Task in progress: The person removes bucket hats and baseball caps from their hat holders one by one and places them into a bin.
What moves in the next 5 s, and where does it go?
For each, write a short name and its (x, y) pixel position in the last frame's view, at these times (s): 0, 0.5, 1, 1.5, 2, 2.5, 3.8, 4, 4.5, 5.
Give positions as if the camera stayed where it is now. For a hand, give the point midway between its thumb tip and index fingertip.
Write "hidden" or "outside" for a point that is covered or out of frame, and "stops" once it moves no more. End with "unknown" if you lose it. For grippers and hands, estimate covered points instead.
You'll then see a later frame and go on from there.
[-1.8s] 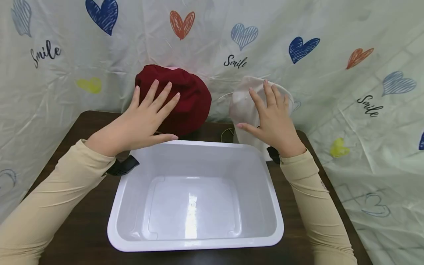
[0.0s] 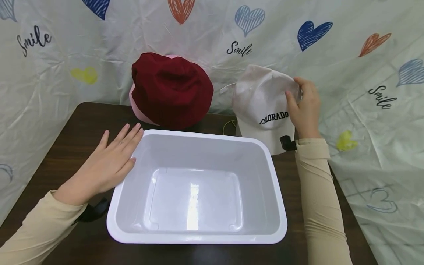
beige Colorado baseball cap: (266, 107) (266, 108) (266, 108) (267, 108) (268, 101) (271, 98) (268, 103) (251, 123) (222, 161) (202, 177)
right hand: (297, 83) (295, 81) (296, 82) (297, 83) (302, 80) (313, 76) (333, 59) (315, 68) (270, 105) (232, 129)

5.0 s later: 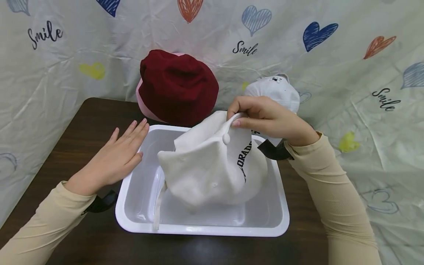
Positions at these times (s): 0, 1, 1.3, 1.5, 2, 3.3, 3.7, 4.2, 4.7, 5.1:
beige Colorado baseball cap: (213, 165) (204, 190) (201, 190) (197, 191) (191, 191) (190, 200) (192, 202) (195, 201) (198, 192) (198, 192)
right hand: (239, 124) (203, 169) (196, 168) (191, 168) (182, 168) (178, 194) (173, 196) (173, 197) (174, 193) (176, 188)

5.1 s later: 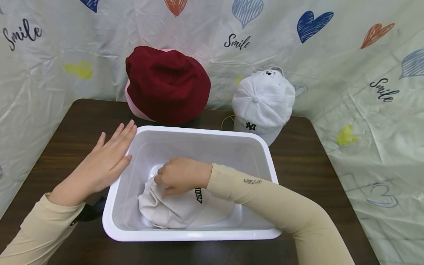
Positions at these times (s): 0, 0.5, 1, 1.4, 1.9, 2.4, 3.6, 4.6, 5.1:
right hand: (169, 191) (172, 168) (182, 139) (207, 109) (258, 87) (281, 86) (287, 95) (287, 93) (293, 87)

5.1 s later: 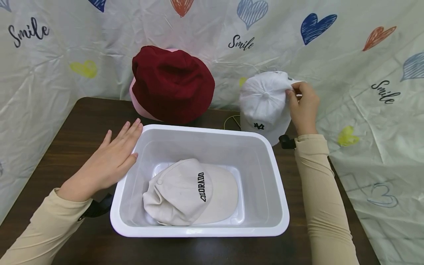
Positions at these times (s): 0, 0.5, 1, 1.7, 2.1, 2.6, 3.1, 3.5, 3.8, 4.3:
white NY baseball cap: (266, 106) (265, 105) (266, 102) (267, 103) (266, 100) (267, 96) (275, 90) (285, 86) (289, 90) (279, 101)
right hand: (296, 88) (299, 83) (301, 76) (295, 78) (294, 78) (299, 66) (315, 57) (335, 49) (338, 51) (314, 62)

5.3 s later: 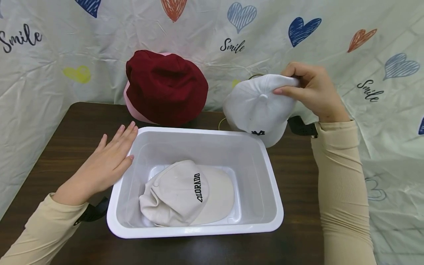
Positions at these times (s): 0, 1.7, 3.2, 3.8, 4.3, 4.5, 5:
white NY baseball cap: (260, 108) (252, 128) (193, 185) (192, 186) (187, 188) (185, 190) (185, 194)
right hand: (285, 89) (300, 97) (179, 158) (180, 157) (181, 180) (174, 185) (169, 191)

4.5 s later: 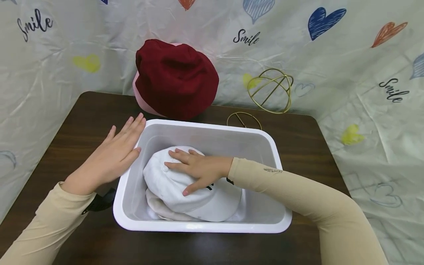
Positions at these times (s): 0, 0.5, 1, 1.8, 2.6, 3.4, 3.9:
right hand: (180, 179) (174, 185) (172, 184) (166, 192) (182, 179) (187, 182) (186, 178)

